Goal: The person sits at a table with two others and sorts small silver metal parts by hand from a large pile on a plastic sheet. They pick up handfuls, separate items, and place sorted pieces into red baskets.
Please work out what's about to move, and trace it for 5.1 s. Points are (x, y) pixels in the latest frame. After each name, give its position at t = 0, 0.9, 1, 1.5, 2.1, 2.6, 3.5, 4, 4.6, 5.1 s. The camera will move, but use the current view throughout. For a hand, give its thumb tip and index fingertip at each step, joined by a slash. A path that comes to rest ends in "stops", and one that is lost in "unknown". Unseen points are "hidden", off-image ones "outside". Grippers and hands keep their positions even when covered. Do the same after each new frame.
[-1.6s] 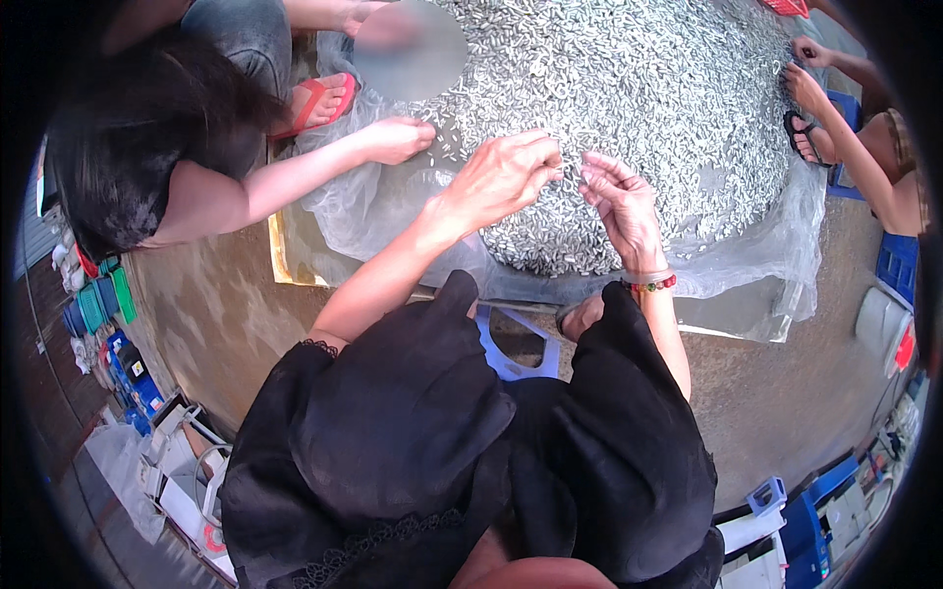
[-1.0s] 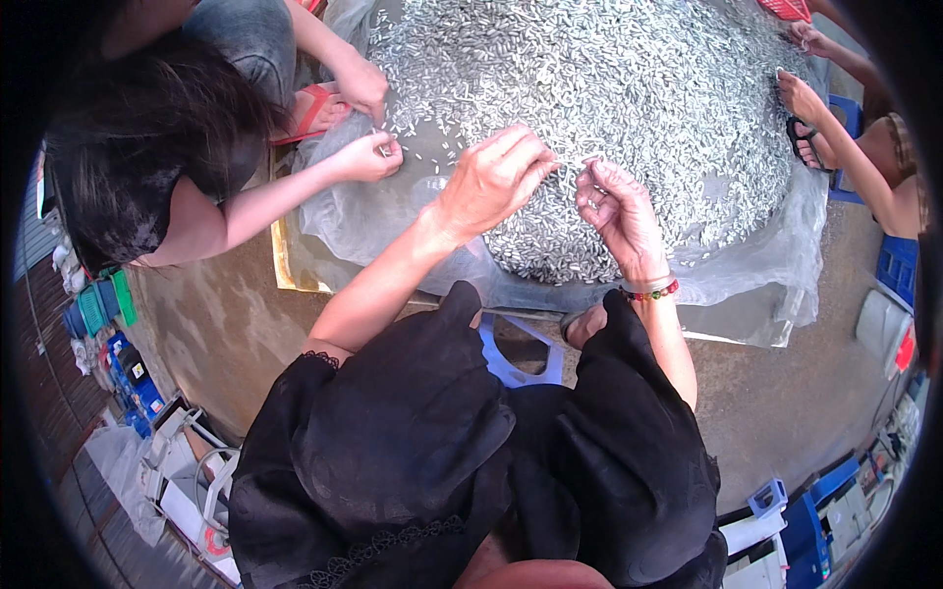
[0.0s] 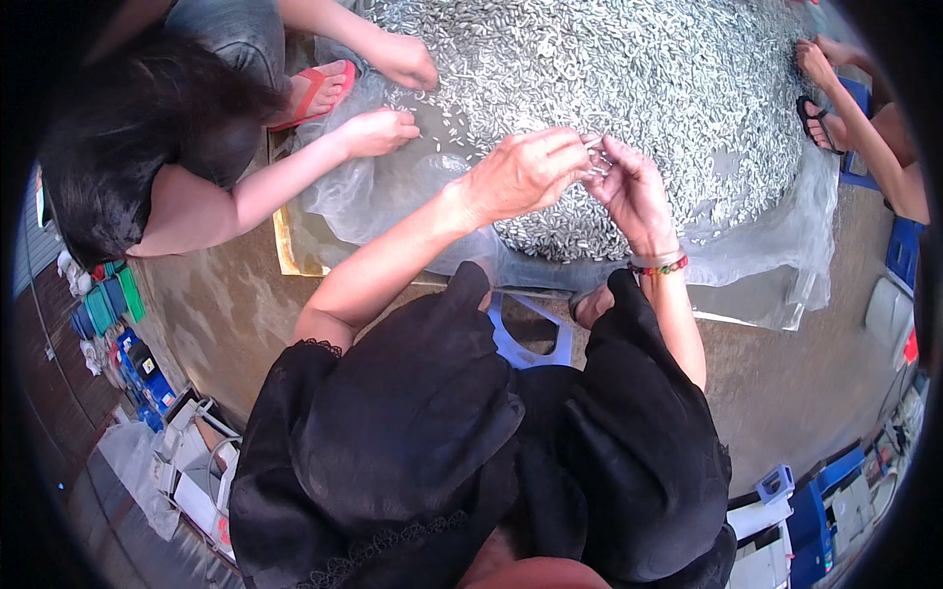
handful of silver metal hooks: (601, 166) (655, 181) (664, 184) (643, 187) (616, 191) (622, 192) hidden hidden hidden (664, 182)
left hand: (582, 167)/(582, 159) (582, 169)/(576, 156) (584, 165)/(578, 155) (575, 147)/(572, 129) (579, 152)/(574, 152) (587, 166)/(584, 153) (564, 187)/(561, 178) (570, 181)/(564, 172) (575, 170)/(572, 156) (505, 121)/(499, 128)
right hand: (611, 143)/(587, 139) (652, 164)/(651, 170) (666, 167)/(667, 176) (601, 169)/(612, 168) (611, 164)/(595, 152) (613, 159)/(604, 159) (594, 163)/(596, 174) (602, 165)/(602, 186) (604, 154)/(608, 180) (674, 160)/(666, 164)

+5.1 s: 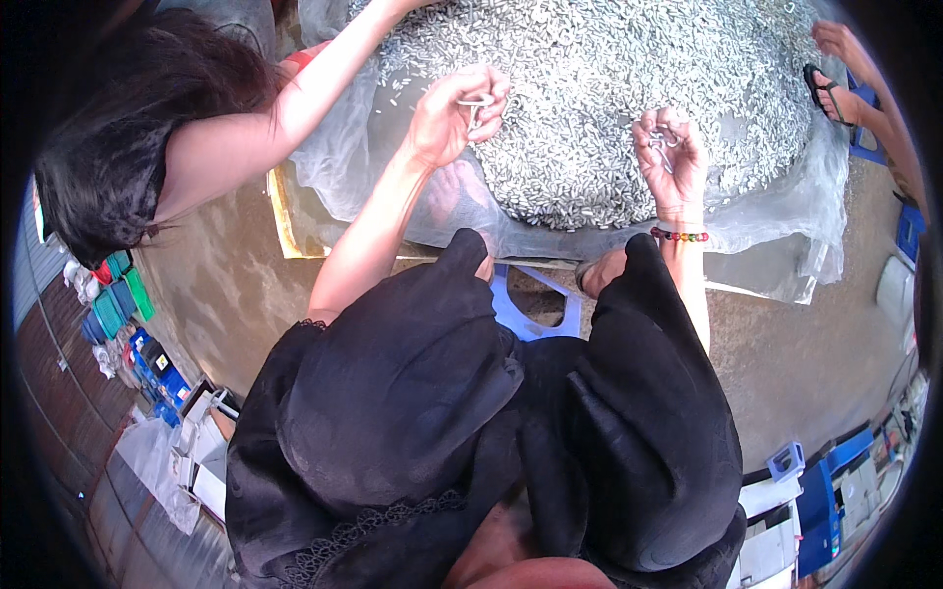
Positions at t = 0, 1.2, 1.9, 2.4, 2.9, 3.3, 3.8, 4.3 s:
handful of silver metal hooks: (665, 143) (611, 127) hidden hidden (631, 136) (624, 138) (670, 133) (651, 148)
bunch of silver metal hooks: (476, 110) (472, 97) (475, 96) (477, 96) (500, 104) (521, 112) hidden hidden
left hand: (491, 86)/(485, 94) (499, 77)/(491, 82) (525, 97)/(503, 90) (515, 75)/(513, 84) (540, 111)/(534, 109) (543, 79)/(533, 100) (590, 113)/(584, 100) (598, 117)/(591, 106)
right hand: (673, 119)/(666, 124) (592, 103)/(597, 110) (588, 124)/(598, 124) (585, 113)/(591, 106) (649, 113)/(631, 114) (622, 126)/(612, 103) (694, 117)/(675, 99) (671, 125)/(653, 110)

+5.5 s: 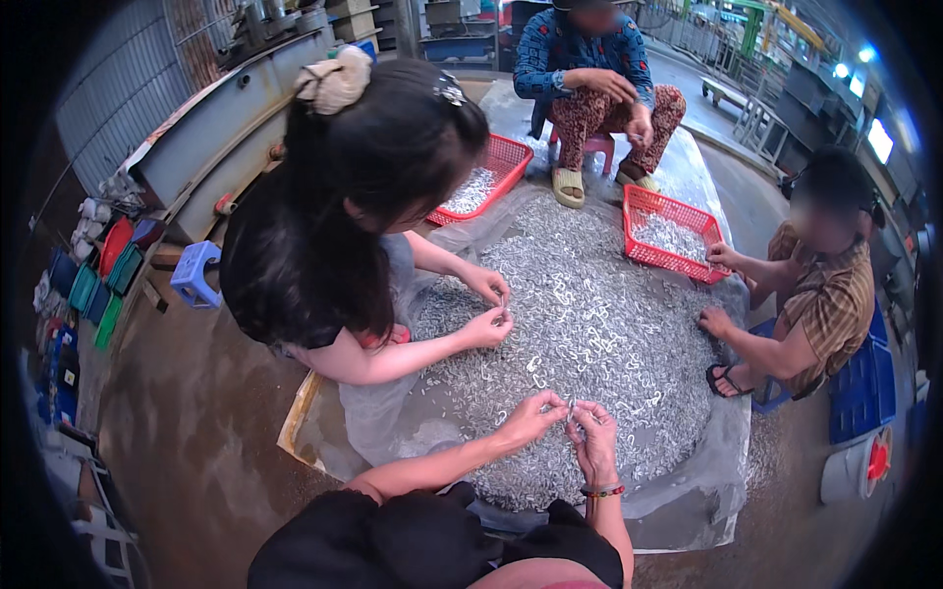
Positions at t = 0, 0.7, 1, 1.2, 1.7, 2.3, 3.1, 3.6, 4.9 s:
small silver metal hook: (570, 409) (569, 432) (569, 426) (573, 427) (579, 417) (572, 421) (563, 417) (556, 431) (552, 431)
left hand: (566, 411)/(564, 413) (561, 430)/(559, 422) (560, 424)/(564, 417) (564, 430)/(569, 422) (564, 424)/(568, 416) (566, 423)/(570, 420) (559, 421)/(559, 416) (552, 431)/(552, 429) (546, 425)/(546, 422)
right hand: (576, 411)/(576, 407) (570, 434)/(576, 432) (567, 433)/(574, 430) (576, 436)/(580, 432) (578, 430)/(581, 421) (579, 426)/(581, 420) (570, 423)/(568, 418) (559, 437)/(559, 433) (557, 439)/(554, 437)

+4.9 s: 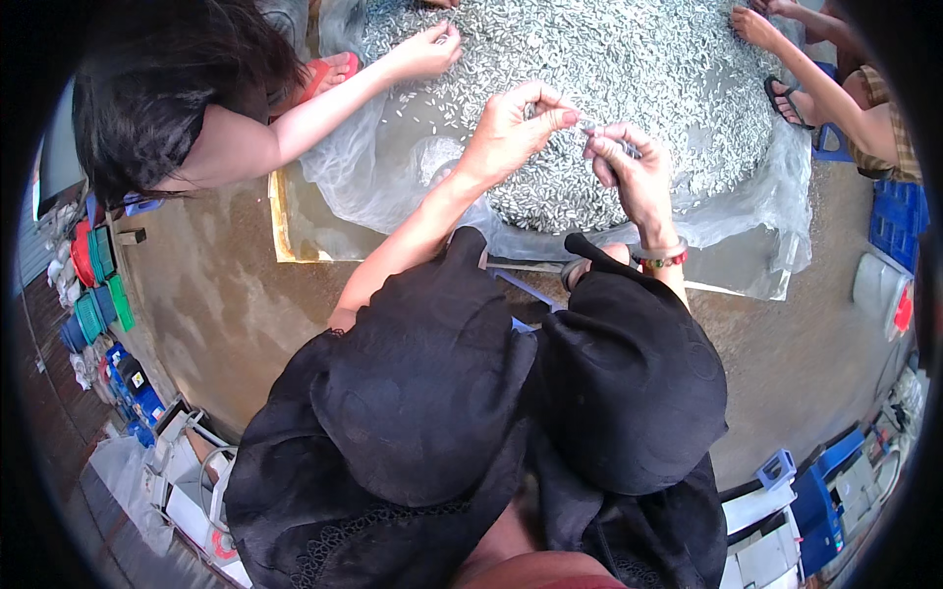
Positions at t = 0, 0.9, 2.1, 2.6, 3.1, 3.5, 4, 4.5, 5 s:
handful of silver metal hooks: hidden hidden hidden hidden (609, 133) (603, 134) (596, 135) (590, 138) (585, 141)
bunch of silver metal hooks: hidden hidden (479, 116) (475, 112) (471, 108) (468, 106) (447, 110) (427, 114) (488, 106)
left hand: (576, 119)/(574, 115) (535, 136)/(529, 124) (499, 95)/(517, 91) (511, 105)/(510, 111) (492, 139)/(485, 130) (479, 86)/(484, 103) (489, 152)/(488, 139) (428, 105)/(442, 103) (461, 125)/(452, 120)
right hand: (596, 139)/(591, 137) (545, 123)/(548, 118) (559, 118)/(567, 118) (580, 141)/(582, 141) (614, 111)/(604, 112) (521, 127)/(520, 122) (606, 111)/(583, 111) (511, 145)/(513, 147) (572, 106)/(568, 106)

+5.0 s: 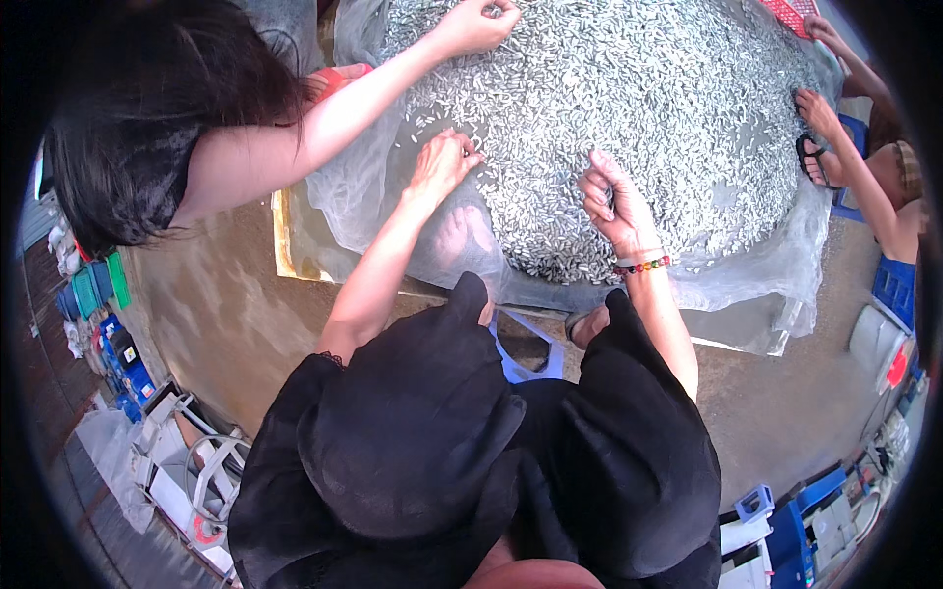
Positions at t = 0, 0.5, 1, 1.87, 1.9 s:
handful of silver metal hooks: (609, 197) (677, 193) (643, 177) hidden hidden
bunch of silver metal hooks: (511, 152) (579, 157) (642, 166) hidden hidden
left hand: (478, 156)/(468, 149) (463, 151)/(456, 144) (615, 174)/(626, 157) (612, 127)/(619, 114) (612, 134)/(619, 120)
right hand: (601, 158)/(595, 157) (680, 177)/(674, 164) (689, 162)/(644, 136) (771, 65)/(752, 52) (755, 72)/(738, 61)

